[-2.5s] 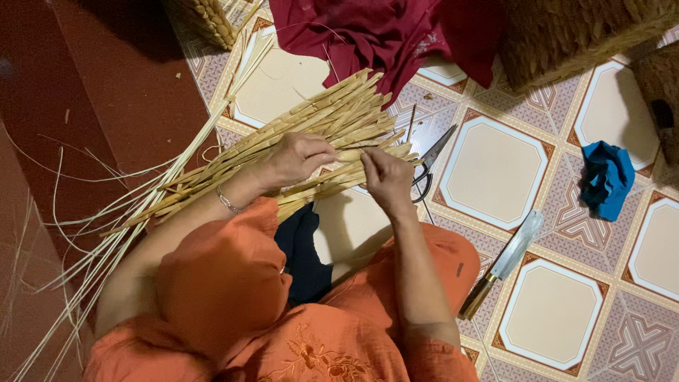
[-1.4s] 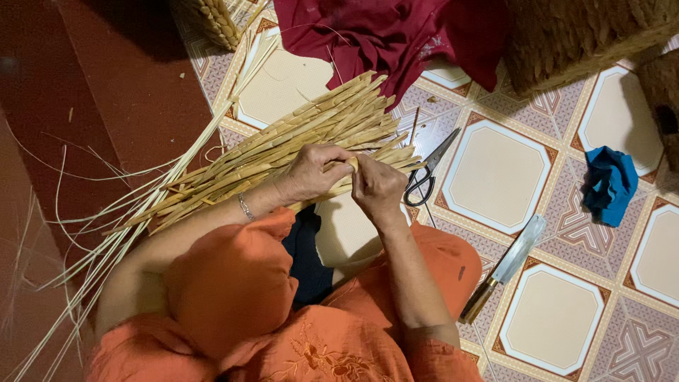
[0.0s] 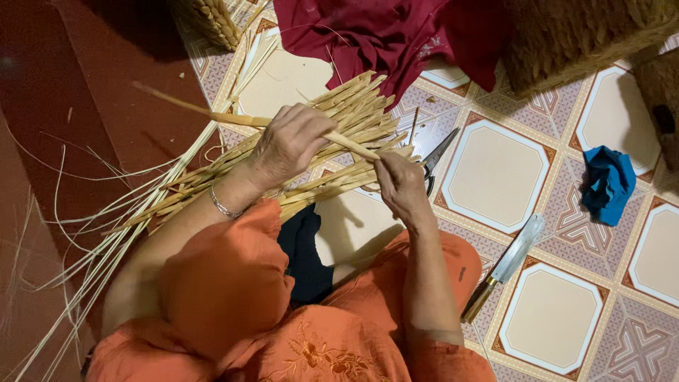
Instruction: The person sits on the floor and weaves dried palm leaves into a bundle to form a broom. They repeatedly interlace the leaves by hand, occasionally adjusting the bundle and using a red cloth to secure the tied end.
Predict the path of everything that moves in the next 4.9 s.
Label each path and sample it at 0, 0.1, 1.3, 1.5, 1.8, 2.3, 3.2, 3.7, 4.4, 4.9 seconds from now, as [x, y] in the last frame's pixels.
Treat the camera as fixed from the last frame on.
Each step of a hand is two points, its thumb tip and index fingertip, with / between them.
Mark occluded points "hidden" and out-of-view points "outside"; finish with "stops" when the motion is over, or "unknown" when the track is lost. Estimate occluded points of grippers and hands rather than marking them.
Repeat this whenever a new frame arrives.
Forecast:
dried palm leaf strip: [316, 129] [318, 131] [344, 169] [349, 169] [354, 167] [350, 161] [329, 151] [345, 169] [349, 162] [353, 165]
left hand: [329, 139]/[332, 125] [327, 140]/[329, 129] [347, 172]/[347, 171] [348, 172]/[354, 149] [351, 173]/[361, 154] [349, 162]/[349, 159] [330, 155]/[342, 135] [336, 170]/[338, 177] [347, 168]/[347, 170] [349, 171]/[357, 155]
right hand: [376, 162]/[373, 157] [379, 162]/[375, 161] [372, 161]/[375, 157] [372, 159]/[374, 156] [368, 158]/[368, 153] [358, 162]/[358, 159] [370, 163]/[372, 156] [379, 157]/[378, 156] [365, 162]/[366, 162] [363, 160]/[362, 157]

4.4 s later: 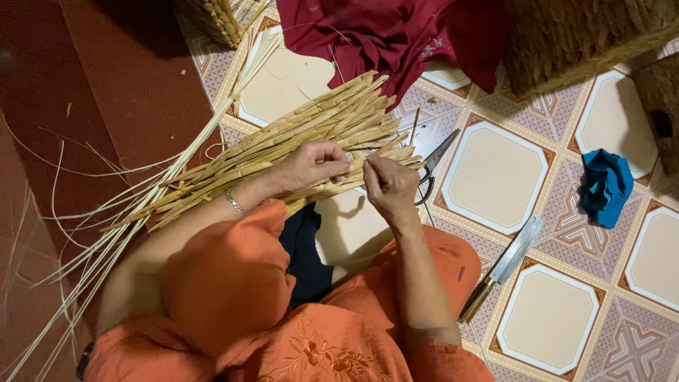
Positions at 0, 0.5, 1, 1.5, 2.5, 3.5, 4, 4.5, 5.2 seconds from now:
dried palm leaf strip: [350, 161] [354, 164] [344, 155] [303, 105] [310, 185] hidden hidden hidden hidden
dried palm leaf strip: hidden hidden hidden hidden hidden [310, 159] [314, 162] [311, 144] [303, 137]
left hand: [348, 168]/[348, 170] [350, 170]/[359, 155] [344, 157]/[349, 156] [267, 107]/[276, 94] [282, 184]/[279, 181] [311, 166]/[311, 164] [317, 168]/[314, 167] [321, 148]/[324, 142] [309, 137]/[311, 133]
right hand: [367, 162]/[367, 161] [365, 160]/[363, 157] [351, 160]/[352, 151] [412, 168]/[413, 156] [438, 140]/[432, 148] [373, 149]/[371, 151] [400, 133]/[394, 133] [388, 146]/[390, 134] [392, 151]/[402, 135]

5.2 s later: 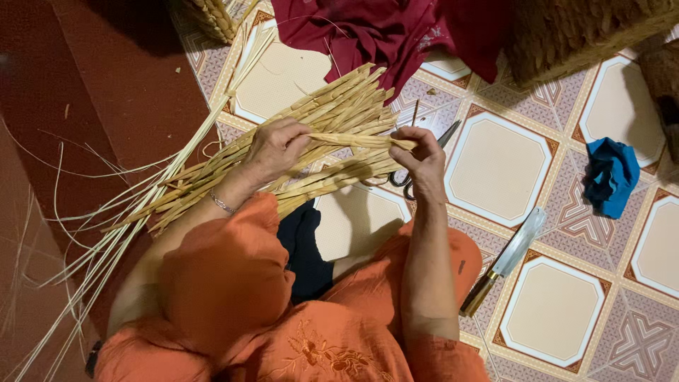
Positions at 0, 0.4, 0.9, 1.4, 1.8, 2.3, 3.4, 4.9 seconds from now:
dried palm leaf strip: [300, 136] [315, 148] [299, 142] [294, 134] [307, 132] [331, 161] [344, 160] [299, 125]
left hand: [307, 136]/[309, 132] [328, 152]/[332, 146] [309, 149]/[310, 144] [317, 148]/[318, 128] [317, 141]/[318, 130] [325, 164]/[324, 169] [341, 169]/[353, 148] [279, 114]/[282, 116]
right hand: [391, 149]/[401, 132] [353, 155]/[356, 131] [394, 145]/[395, 137] [365, 154]/[365, 149] [358, 157]/[357, 145] [366, 151]/[366, 153] [354, 157]/[354, 154] [392, 161]/[390, 160]

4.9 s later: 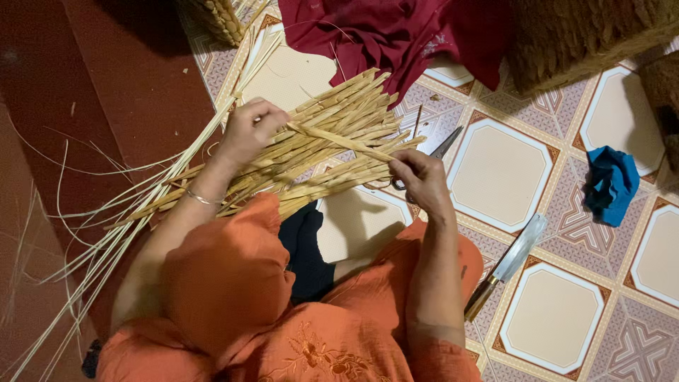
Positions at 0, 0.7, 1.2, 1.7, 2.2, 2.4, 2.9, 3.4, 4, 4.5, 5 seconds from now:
dried palm leaf strip: [302, 128] [318, 140] [322, 142] [328, 149] [328, 150] [333, 150] [339, 161] [330, 164] [267, 170] hidden hidden
left hand: [283, 117]/[286, 119] [317, 143]/[323, 135] [327, 153]/[323, 151] [323, 155]/[329, 144] [332, 160]/[329, 153] [328, 151]/[326, 144] [336, 167]/[342, 156] [331, 165]/[333, 163] [272, 173]/[264, 175] [302, 168]/[289, 164] [293, 143]/[294, 139]
right hand: [395, 165]/[392, 164] [365, 167]/[362, 172] [355, 160]/[355, 149] [354, 161]/[350, 166] [343, 164]/[343, 159] [346, 161]/[346, 158] [347, 163]/[346, 159] [334, 168]/[337, 165] [387, 156]/[392, 154] [330, 185]/[322, 162] [327, 186]/[330, 169]

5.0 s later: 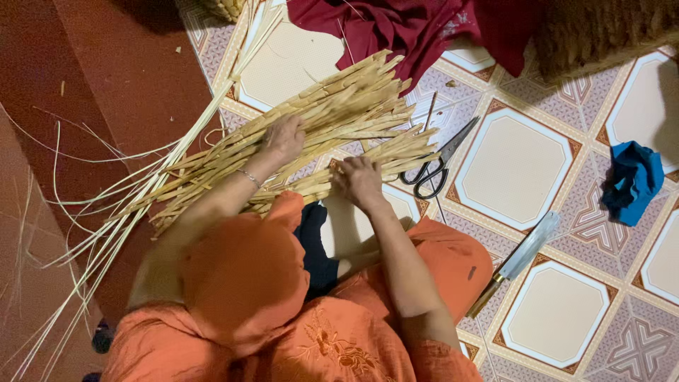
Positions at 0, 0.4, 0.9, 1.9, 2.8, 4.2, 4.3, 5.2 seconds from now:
dried palm leaf strip: hidden [329, 151] [335, 165] [331, 120] [342, 131] [359, 155] [357, 153] [338, 150]
left hand: [301, 131]/[302, 127] [336, 159]/[334, 150] [329, 133]/[334, 133] [325, 119]/[331, 111] [334, 138]/[344, 129] [358, 163]/[363, 150] [357, 160]/[359, 149] [349, 157]/[352, 148]
right hand: [334, 177]/[337, 159] [367, 137]/[363, 138] [380, 142]/[382, 154] [393, 151]/[396, 145] [374, 155]/[377, 149] [366, 157]/[366, 154] [365, 160]/[365, 155] [379, 162]/[382, 137]

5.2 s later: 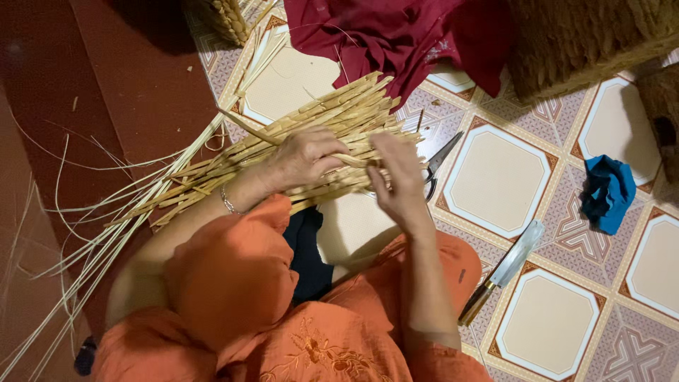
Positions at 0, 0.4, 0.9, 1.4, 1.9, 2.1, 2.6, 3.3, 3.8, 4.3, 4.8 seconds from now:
dried palm leaf strip: [331, 156] [325, 138] [328, 148] [337, 145] [351, 162] [351, 165] [348, 161] [323, 168] hidden hidden hidden
left hand: [342, 163]/[345, 154] [330, 148]/[337, 133] [329, 155]/[333, 147] [340, 157]/[338, 152] [342, 168]/[345, 155] [345, 172]/[349, 163] [350, 168]/[351, 159] [309, 170]/[303, 170] [300, 185]/[288, 187] [287, 153]/[286, 141] [288, 140]/[287, 148]
right hand: [370, 166]/[372, 141] [371, 165]/[369, 162] [372, 164]/[365, 176] [360, 165]/[356, 160] [363, 164]/[362, 165] [358, 165]/[358, 164] [355, 166]/[357, 165] [375, 159]/[386, 154] [378, 162]/[369, 144] [323, 189]/[325, 171] [333, 176]/[338, 164]

